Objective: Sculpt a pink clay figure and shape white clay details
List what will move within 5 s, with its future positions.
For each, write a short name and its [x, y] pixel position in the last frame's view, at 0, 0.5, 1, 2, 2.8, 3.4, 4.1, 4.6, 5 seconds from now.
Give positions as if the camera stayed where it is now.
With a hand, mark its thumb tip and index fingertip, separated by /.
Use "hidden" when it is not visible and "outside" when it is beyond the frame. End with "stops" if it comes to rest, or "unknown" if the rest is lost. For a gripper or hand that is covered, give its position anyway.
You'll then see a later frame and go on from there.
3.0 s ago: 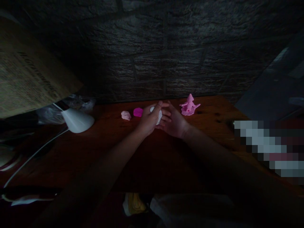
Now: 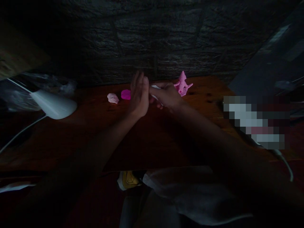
white clay piece: [155, 91] [158, 89] [153, 94] [162, 96] [155, 96] [132, 86] [145, 93] [142, 85] [148, 89]
left hand: [146, 78]/[149, 74] [138, 77]/[148, 78] [132, 74]/[148, 80] [136, 75]/[152, 83] [150, 83]/[164, 88] [139, 67]/[143, 89] [158, 88]/[155, 85] [155, 76]/[154, 86] [149, 78]/[150, 80]
right hand: [142, 81]/[145, 90] [149, 66]/[157, 89] [156, 70]/[148, 87] [158, 64]/[161, 89] [163, 70]/[147, 82] [162, 73]/[143, 87] [159, 77]/[144, 88] [157, 76]/[141, 88] [156, 78]/[144, 87]

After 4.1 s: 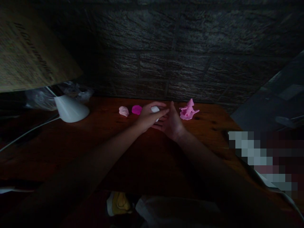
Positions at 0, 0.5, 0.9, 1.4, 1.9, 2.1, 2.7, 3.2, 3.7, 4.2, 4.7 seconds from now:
white clay piece: [155, 112] [155, 105] [159, 109] [152, 113] [154, 113] [154, 113] [160, 111] [164, 110] [163, 109] [164, 111] [158, 109]
left hand: [169, 110]/[166, 106] [168, 100]/[165, 108] [162, 100]/[162, 101] [159, 104]/[156, 106] [164, 99]/[161, 110] [161, 99]/[161, 108] [164, 101]/[167, 110] [175, 112]/[172, 112] [173, 109]/[172, 110] [170, 109]/[170, 116] [165, 105]/[166, 106]
right hand: [170, 101]/[155, 107] [169, 99]/[153, 107] [168, 101]/[155, 106] [169, 101]/[159, 107] [166, 102]/[155, 110] [166, 102]/[154, 108] [154, 123]/[153, 118] [157, 117]/[154, 115] [156, 121]/[154, 117] [159, 117]/[159, 119] [154, 121]/[154, 114]

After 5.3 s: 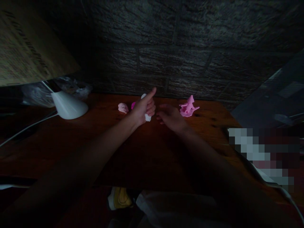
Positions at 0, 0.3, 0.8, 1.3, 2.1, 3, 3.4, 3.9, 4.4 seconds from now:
white clay piece: [146, 108] [149, 108] [150, 106] [149, 106] [151, 107] [155, 105] [152, 100] [147, 104] [145, 104]
left hand: [156, 85]/[157, 100] [159, 87]/[160, 101] [158, 87]/[157, 94] [157, 86]/[154, 99] [152, 84]/[151, 101] [169, 98]/[162, 106] [157, 91]/[156, 96] [156, 88]/[148, 103] [150, 78]/[150, 98]
right hand: [158, 113]/[156, 107] [158, 114]/[154, 115] [158, 112]/[153, 113] [158, 113]/[154, 115] [160, 111]/[155, 114] [159, 112]/[154, 115] [152, 114]/[152, 112] [148, 118]/[151, 120] [146, 117]/[150, 125]

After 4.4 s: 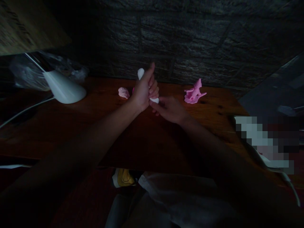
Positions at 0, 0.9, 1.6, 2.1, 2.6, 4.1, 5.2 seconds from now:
white clay piece: [148, 87] [155, 92] [154, 91] [158, 89] [164, 85] [161, 89] [165, 89]
left hand: [155, 54]/[154, 80] [158, 52]/[166, 79] [158, 59]/[155, 81] [170, 69]/[170, 81] [171, 83]/[173, 91] [173, 77]/[176, 95] unknown
right hand: [149, 102]/[153, 112] [145, 102]/[156, 114] [145, 98]/[149, 118] [146, 98]/[152, 113] [151, 99]/[160, 101] [155, 103]/[157, 107] unknown

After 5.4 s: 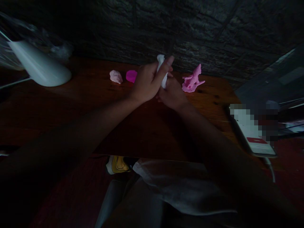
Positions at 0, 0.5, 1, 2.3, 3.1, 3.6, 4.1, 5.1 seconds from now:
white clay piece: [162, 72] [162, 73] [165, 72] [166, 75] [159, 82] [161, 80] [160, 82] [158, 83]
left hand: [174, 58]/[173, 77] [178, 58]/[177, 61] [175, 58]/[178, 70] [175, 61]/[173, 67] [163, 64]/[171, 67] [167, 67]/[171, 70] [164, 61]/[170, 65] [164, 57]/[166, 60]
right hand: [153, 84]/[152, 88] [153, 81]/[154, 91] [153, 78]/[153, 87] [155, 70]/[155, 84] [145, 76]/[150, 91] [146, 73]/[147, 85] [145, 75]/[148, 84] [149, 71]/[149, 83]

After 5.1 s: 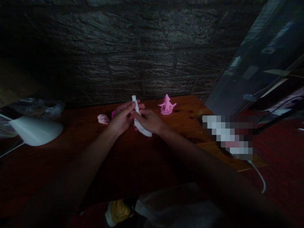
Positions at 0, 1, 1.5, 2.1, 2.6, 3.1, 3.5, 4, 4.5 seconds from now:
white clay piece: [138, 118] [138, 122] [137, 125] [139, 122] [137, 120] [134, 116] stops
left hand: [136, 101]/[139, 101] [134, 99]/[141, 98] [133, 98]/[139, 101] [132, 99]/[141, 98] [132, 100]/[137, 95] [133, 100]/[140, 100] [136, 103]/[141, 102] [134, 100]/[146, 104] [134, 98]/[147, 104]
right hand: [128, 113]/[131, 120] [126, 110]/[126, 121] [126, 110]/[126, 121] [129, 105]/[125, 116] [124, 119]/[125, 122] [123, 118]/[126, 119] [125, 112]/[130, 123] [128, 107]/[128, 119] [127, 107]/[129, 121]

